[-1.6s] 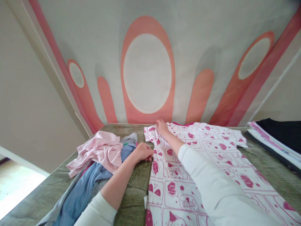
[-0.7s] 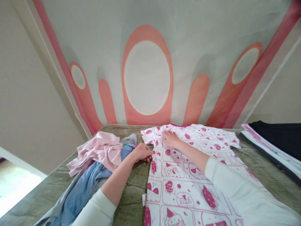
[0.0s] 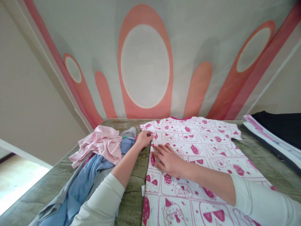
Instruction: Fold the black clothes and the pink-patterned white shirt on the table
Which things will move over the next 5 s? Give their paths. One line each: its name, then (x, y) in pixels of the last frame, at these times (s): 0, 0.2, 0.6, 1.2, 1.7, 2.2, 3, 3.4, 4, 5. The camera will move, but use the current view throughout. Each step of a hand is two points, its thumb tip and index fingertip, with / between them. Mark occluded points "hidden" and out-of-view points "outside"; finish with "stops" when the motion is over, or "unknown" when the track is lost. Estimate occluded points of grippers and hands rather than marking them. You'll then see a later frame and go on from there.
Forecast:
pink-patterned white T-shirt: (194, 153) (194, 153) (193, 154) (193, 154) (192, 155) (190, 153) (186, 155) stops
left hand: (154, 136)/(151, 138) (152, 135)/(150, 136) (151, 135)/(148, 135) (152, 135)/(149, 135) (151, 135)/(148, 135) (150, 133)/(146, 129) (146, 133)/(147, 134) (145, 134)/(146, 134) (156, 137)/(157, 134) (168, 127)/(162, 121)
right hand: (155, 164)/(152, 154) (154, 168)/(151, 155) (156, 181)/(148, 165) (157, 197)/(146, 171) outside/(141, 192) (165, 178)/(157, 157) (209, 151)/(207, 141) (209, 154)/(208, 143) (210, 153)/(209, 143) (201, 163)/(194, 149)

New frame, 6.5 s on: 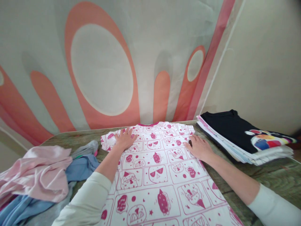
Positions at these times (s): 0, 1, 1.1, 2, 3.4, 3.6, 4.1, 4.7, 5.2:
left hand: (136, 135)/(132, 129) (136, 135)/(132, 129) (137, 134)/(133, 127) (194, 159)/(192, 148) unknown
right hand: (186, 143)/(189, 138) (193, 139)/(191, 139) (194, 139)/(191, 138) (197, 138)/(194, 140) (170, 130)/(170, 125) (173, 128)/(173, 122) (179, 131)/(181, 126) (188, 129)/(185, 128) (199, 141)/(194, 141)

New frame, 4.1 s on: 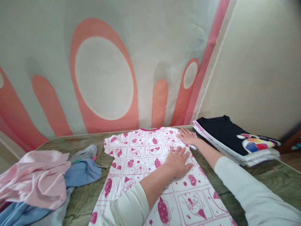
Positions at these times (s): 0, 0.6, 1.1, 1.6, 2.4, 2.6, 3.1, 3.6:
left hand: (194, 165)/(191, 153) (180, 156)/(178, 146) (181, 155)/(178, 145) unknown
right hand: (177, 135)/(179, 130) (185, 133)/(183, 132) (196, 145)/(191, 145) (199, 146)/(192, 145) (189, 161)/(190, 149) (187, 164)/(185, 150) (172, 148)/(172, 140) (169, 151)/(169, 142)

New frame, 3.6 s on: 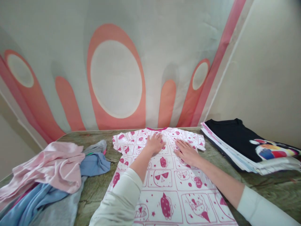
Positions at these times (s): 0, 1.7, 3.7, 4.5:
left hand: (166, 142)/(163, 135) (118, 140)/(113, 136) (123, 149)/(124, 143) (100, 147)/(102, 141)

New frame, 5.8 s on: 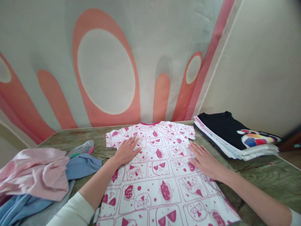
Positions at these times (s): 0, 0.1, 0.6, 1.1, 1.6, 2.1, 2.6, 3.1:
left hand: (141, 149)/(139, 139) (139, 148)/(137, 138) (141, 150)/(140, 141) (157, 165)/(159, 151) (178, 216)/(181, 192) outside outside/(174, 225) outside/(177, 218)
right hand: (190, 160)/(188, 145) (185, 168)/(181, 150) (186, 160)/(188, 146) (194, 173)/(190, 155) (190, 188)/(181, 168) (216, 220)/(205, 214) (211, 216)/(203, 213) (170, 153)/(166, 144)

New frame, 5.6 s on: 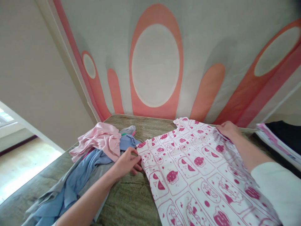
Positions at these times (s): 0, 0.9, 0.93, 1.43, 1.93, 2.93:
pink-patterned white T-shirt: (200, 169) (197, 165) (197, 165) (197, 166) (199, 168) (202, 159)
left hand: (144, 158)/(138, 155) (138, 142)/(137, 136) (138, 145)/(138, 137) (156, 186)/(151, 192) (153, 204)/(154, 202) (159, 175)/(166, 164)

